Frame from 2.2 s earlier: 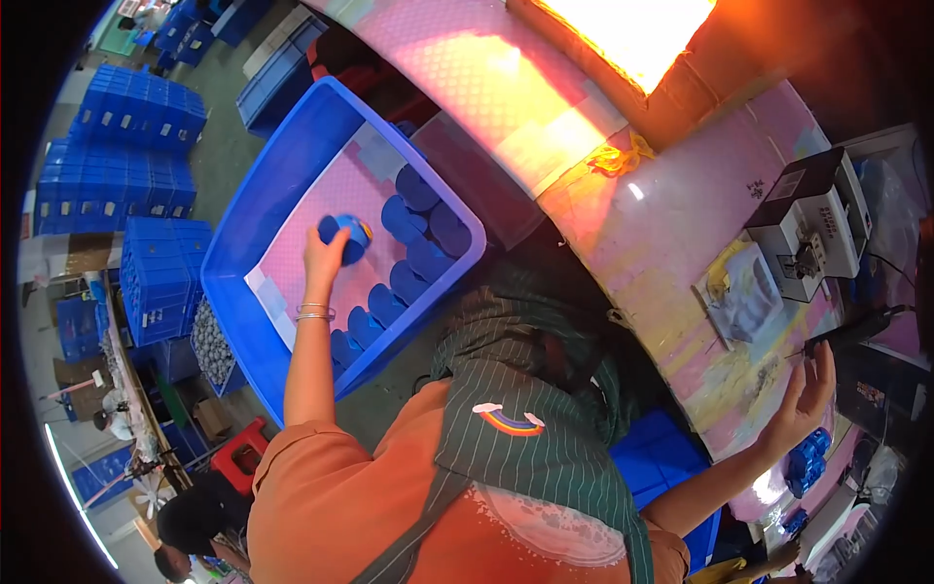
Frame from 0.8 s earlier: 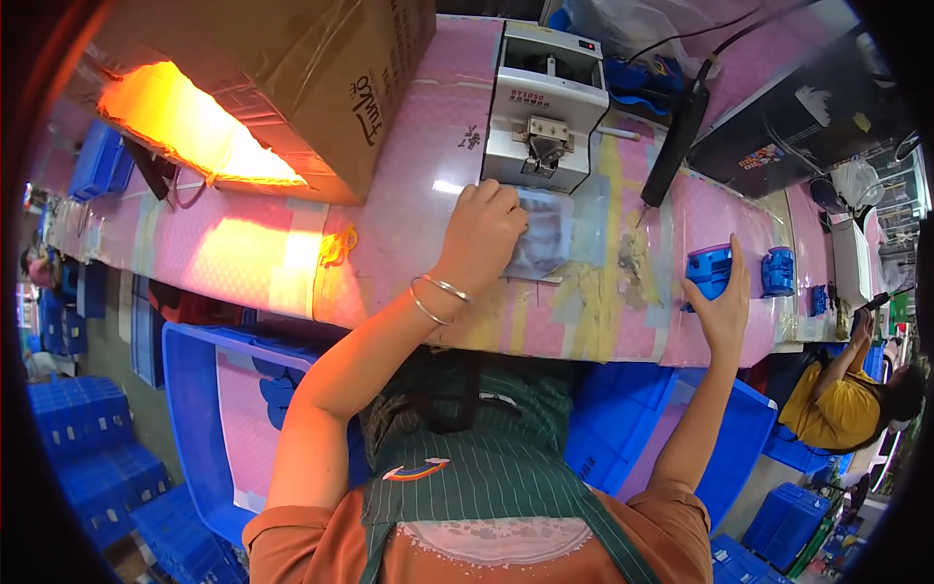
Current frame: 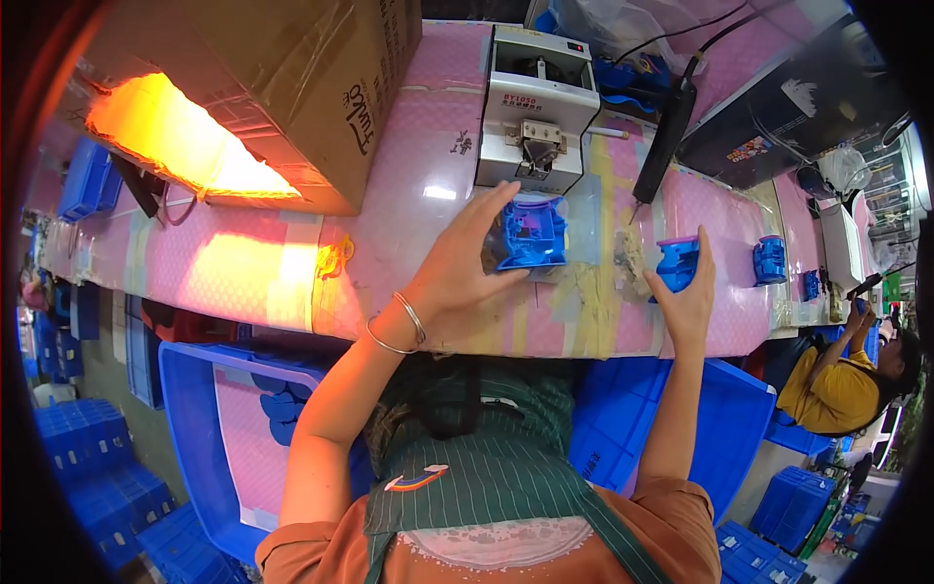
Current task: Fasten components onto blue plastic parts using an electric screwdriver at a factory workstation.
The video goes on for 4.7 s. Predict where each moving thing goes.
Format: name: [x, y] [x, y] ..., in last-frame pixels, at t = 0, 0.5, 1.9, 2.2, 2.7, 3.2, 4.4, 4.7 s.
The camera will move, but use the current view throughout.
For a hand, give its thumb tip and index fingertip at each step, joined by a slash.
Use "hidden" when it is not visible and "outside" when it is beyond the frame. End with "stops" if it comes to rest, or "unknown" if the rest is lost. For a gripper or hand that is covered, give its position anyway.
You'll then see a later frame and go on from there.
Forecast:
black electric screwdriver: [665, 140] [664, 138] [573, 138] [571, 144] [611, 130] [585, 88] [543, 122] [655, 115]
blue plastic front shell: [528, 235] [526, 233] [517, 226] [517, 228] [524, 233] [525, 231] [499, 216] [522, 234]
left hand: [519, 274]/[516, 185] [529, 273]/[544, 241] [528, 272]/[543, 245] [528, 272]/[541, 247] [529, 271]/[544, 243] [530, 270]/[544, 242] [523, 270]/[532, 252] [521, 267]/[540, 241]
right hand: [648, 277]/[698, 228] [648, 143]/[681, 129] [522, 145]/[543, 126] [518, 159]/[537, 133] [565, 113]/[581, 109] [534, 76]/[555, 66] [497, 125]/[525, 119] [617, 94]/[633, 99]

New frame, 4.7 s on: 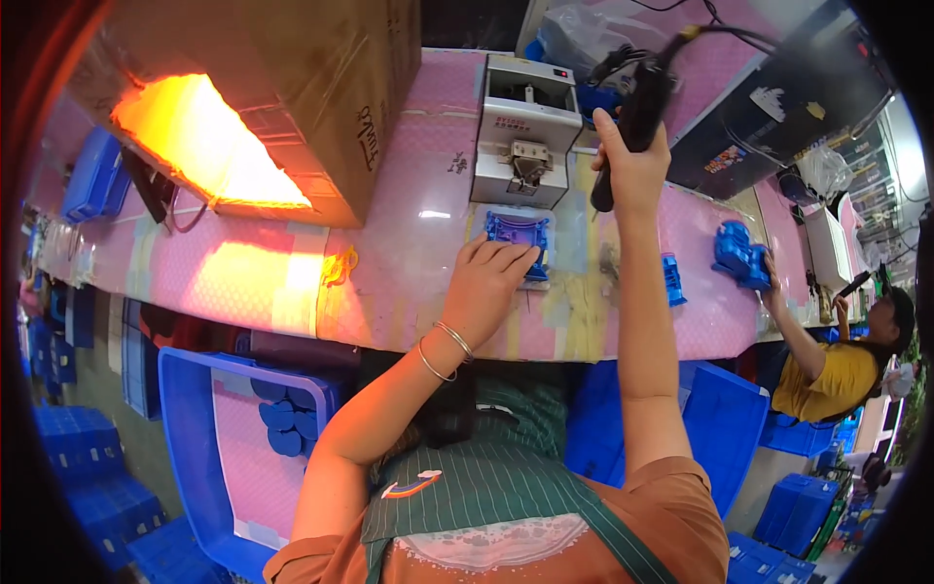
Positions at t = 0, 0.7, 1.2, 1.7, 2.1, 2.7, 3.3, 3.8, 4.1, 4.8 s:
black electric screwdriver: [633, 131] [645, 159] stops
blue plastic front shell: [517, 242] [494, 213] [512, 241] [515, 246] [461, 259] [292, 472] [287, 456] [281, 461] stops
blue plastic back shell: [671, 279] [663, 287] [555, 240] [517, 233] [444, 257] [298, 473] [292, 458] hidden hidden hidden
blue plastic front shell: [731, 248] [731, 248] [731, 248] [731, 248] [731, 248] [723, 245] [720, 244] [702, 248] [672, 272] [650, 277]
blue plastic back shell: [736, 248] [736, 248] [736, 248] [736, 248] [736, 248] [726, 243] [720, 241] [704, 245] [674, 271] [656, 277]
left hand: [515, 277]/[533, 252] [462, 227]/[473, 206] [488, 279]/[501, 258] [501, 283]/[518, 252] [451, 308]/[442, 252] [288, 460]/[289, 473] [308, 444]/[263, 449] [336, 273]/[332, 267] [356, 275]/[355, 270] [510, 238]/[508, 239]
right hand: [600, 114]/[615, 118] [650, 325]/[668, 253] [544, 281]/[578, 192] [522, 278]/[527, 196] [491, 311]/[490, 207] [676, 220]/[681, 194] [716, 225]/[727, 207] [700, 258]/[724, 220] [661, 286]/[696, 235] [633, 294]/[676, 237]

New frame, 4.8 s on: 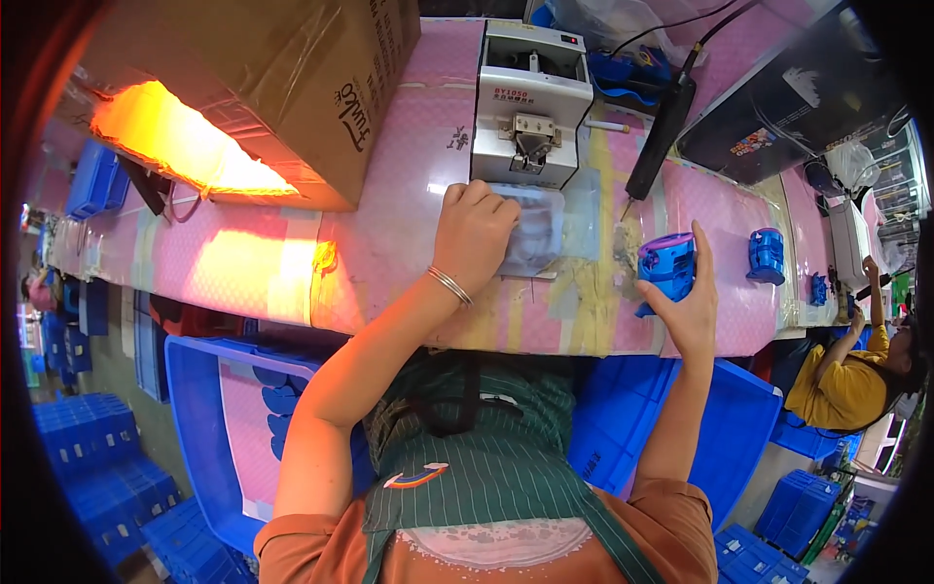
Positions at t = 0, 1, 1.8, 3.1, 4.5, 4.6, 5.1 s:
black electric screwdriver: [661, 137] [661, 137] [614, 60] [562, 149] [525, 116] [535, 118] [646, 123]
blue plastic front shell: [664, 267] [520, 234] [523, 230] [511, 218] [505, 225] [506, 225] [519, 227]
left hand: [511, 221]/[509, 221] [507, 276]/[499, 195] [528, 270]/[539, 239] [524, 267]/[535, 241] [523, 267]/[530, 251] [523, 267]/[530, 250] [524, 267]/[535, 237]
right hand: [645, 285]/[694, 223] [665, 277]/[709, 233] [571, 42]/[594, 40] [511, 151]/[537, 131] [474, 131]/[501, 109] [477, 133]/[506, 111] [608, 102]/[629, 104]

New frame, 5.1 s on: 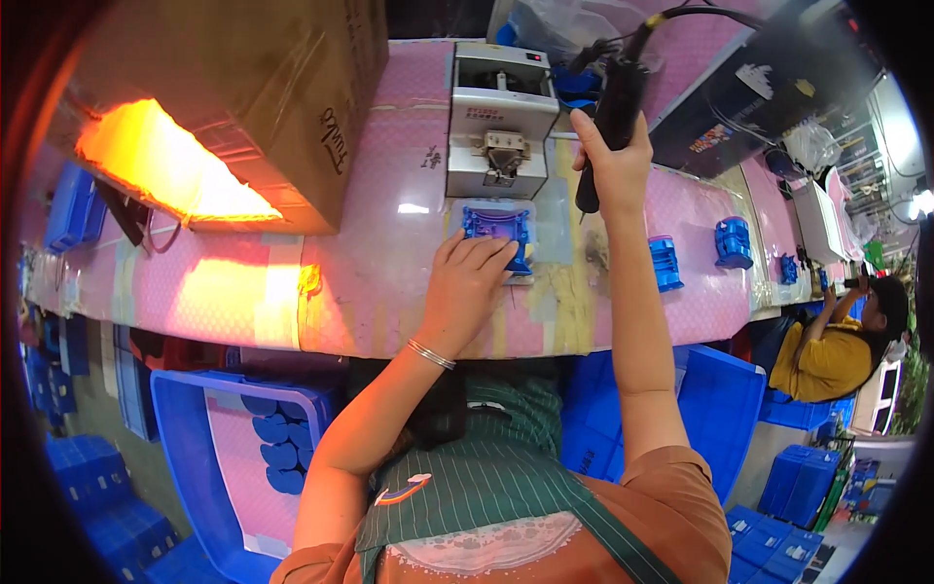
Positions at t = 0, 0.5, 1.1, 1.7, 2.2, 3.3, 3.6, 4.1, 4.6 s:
black electric screwdriver: [611, 131] [629, 158] stops
blue plastic front shell: [496, 238] [498, 239] [490, 243] [494, 239] [447, 278] hidden hidden hidden hidden
blue plastic back shell: [664, 264] [659, 274] [495, 233] [497, 229] [437, 271] hidden hidden hidden hidden
blue plastic front shell: [731, 242] [731, 242] [731, 242] [731, 242] [731, 242] [741, 234] [690, 258] [636, 270] [631, 270]
blue plastic back shell: [736, 242] [736, 242] [736, 242] [736, 242] [736, 242] [745, 231] [693, 255] [701, 251] [689, 274]
left hand: [504, 276]/[513, 247] [506, 279]/[513, 247] [441, 269]/[449, 249] [486, 291]/[501, 254] [437, 323]/[420, 262] [247, 391]/[237, 383] [313, 269]/[310, 260] [302, 265]/[295, 256] [308, 276]/[307, 270]
right hand: [575, 114]/[595, 114] [653, 312]/[667, 241] [504, 275]/[505, 190] [504, 272]/[499, 194] [491, 302]/[487, 208] [731, 234]/[756, 218] [676, 266]/[709, 229] [683, 260]/[708, 229] [655, 293]/[651, 253]

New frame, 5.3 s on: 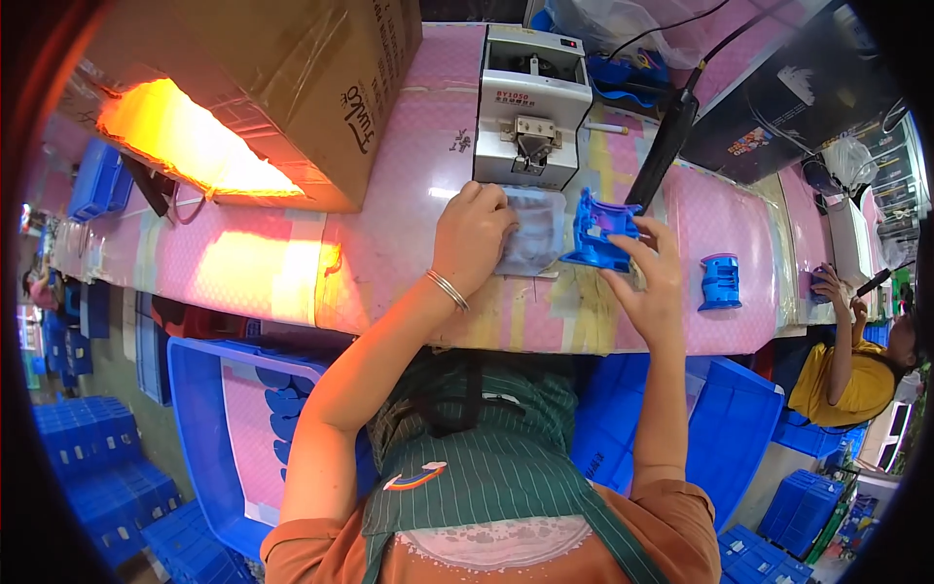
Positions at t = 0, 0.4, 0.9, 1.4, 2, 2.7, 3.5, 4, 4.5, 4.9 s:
black electric screwdriver: [663, 152] [663, 152] [663, 152] [634, 75] [566, 118] [566, 149] [542, 96] [534, 121] [587, 114] [646, 145]
blue plastic front shell: [603, 234] [548, 233] [529, 231] [526, 232] [526, 231] [513, 221] [523, 227] [509, 225] [524, 228] [523, 228]
small yellow plastic piece: [429, 223] [501, 218] hidden hidden hidden hidden hidden hidden hidden hidden
left hand: [510, 227]/[512, 223] [483, 225]/[488, 207] [532, 271]/[543, 239] [531, 271]/[542, 239] [527, 267]/[541, 238] [526, 269]/[537, 243] [527, 269]/[540, 238] [526, 272]/[533, 252] [529, 268]/[539, 242] [527, 267]/[541, 237]
right hand: [610, 273]/[619, 240] [558, 269]/[563, 235] [654, 150]/[688, 139] [587, 57]/[614, 51] [519, 117]/[548, 96] [516, 153]/[542, 131] [506, 91]/[533, 77] [487, 132]/[510, 113] [539, 103]/[562, 102] [635, 140]/[656, 128]

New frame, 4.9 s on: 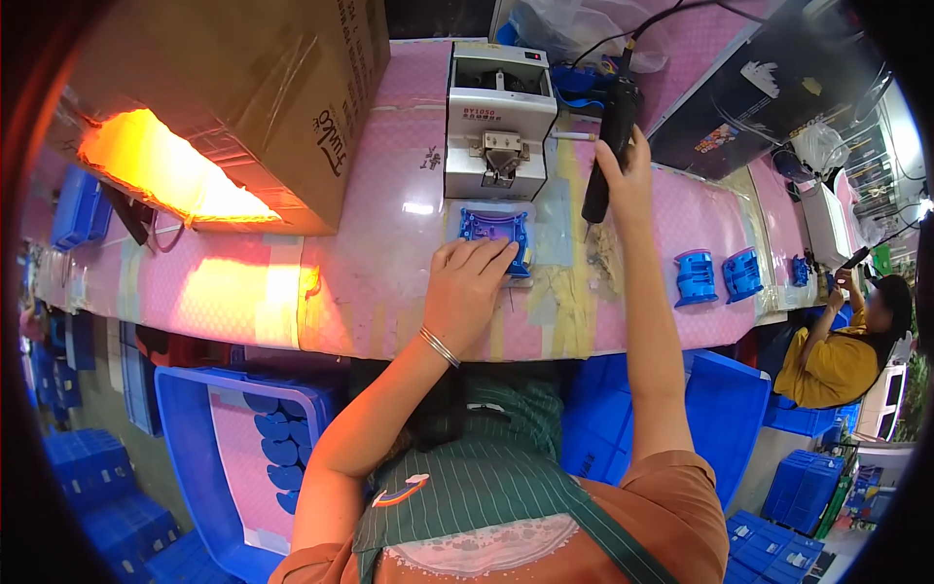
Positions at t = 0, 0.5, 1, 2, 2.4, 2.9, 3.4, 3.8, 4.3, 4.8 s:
black electric screwdriver: [610, 149] [628, 165] stops
blue plastic front shell: [495, 239] [492, 242] [481, 246] [454, 301] [315, 385] [308, 528] hidden hidden hidden hidden
blue plastic back shell: [695, 277] [694, 284] [481, 239] [439, 300] [305, 397] [313, 526] hidden hidden hidden hidden
blue plastic toy body with purple rim: [741, 274] [741, 274] [741, 274] [741, 274] [741, 274] [741, 274] [744, 268] [722, 293] [639, 279] [581, 259]
left hand: [501, 277]/[512, 247] [499, 280]/[509, 250] [432, 279]/[440, 260] [464, 334]/[428, 273] [333, 414]/[289, 380] [302, 522]/[293, 535] [246, 420]/[233, 409] [317, 281]/[310, 277] [460, 237]/[459, 235] [481, 258]/[490, 232]
right hand: [600, 145]/[620, 131] [674, 318]/[698, 254] [486, 277]/[493, 188] [462, 283]/[460, 230] [403, 323]/[391, 291] [656, 182]/[642, 169] [734, 243]/[761, 227] [705, 290]/[737, 245] [620, 282]/[661, 219] [555, 262]/[601, 191]

